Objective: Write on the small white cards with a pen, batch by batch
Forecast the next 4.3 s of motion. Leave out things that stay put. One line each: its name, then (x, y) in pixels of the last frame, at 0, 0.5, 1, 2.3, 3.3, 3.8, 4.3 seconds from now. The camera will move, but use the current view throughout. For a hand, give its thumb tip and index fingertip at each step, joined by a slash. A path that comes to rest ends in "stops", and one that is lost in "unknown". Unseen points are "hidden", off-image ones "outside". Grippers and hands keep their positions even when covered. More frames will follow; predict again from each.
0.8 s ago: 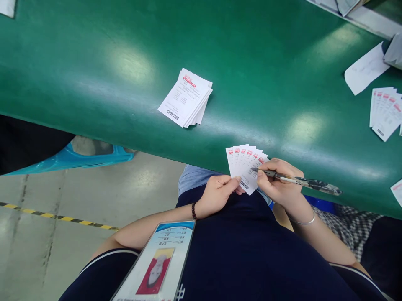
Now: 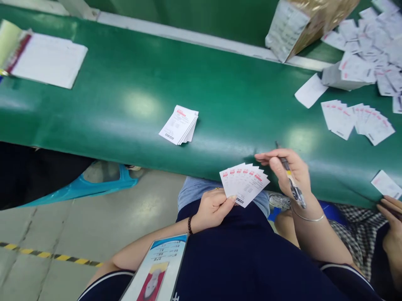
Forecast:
black and clear pen: (290, 177) (347, 184) outside (364, 181) (326, 187) (287, 169) (279, 170)
fanned batch of small white cards: (244, 183) (399, 227) outside outside stops
small stack of white cards: (178, 125) (178, 125) (178, 125) (181, 125) (172, 121) (236, 168) (236, 180)
left hand: (237, 195)/(231, 212) (284, 200)/(274, 213) (302, 206)/(296, 203) (187, 137)/(167, 115) (169, 130)/(155, 114) (233, 178)/(230, 168) (227, 188)/(238, 181)
right hand: (272, 162)/(270, 157) (305, 180)/(318, 172) (379, 161)/(400, 159) (334, 178)/(342, 177) (306, 177)/(315, 181) (255, 158)/(273, 154) (246, 164)/(263, 158)

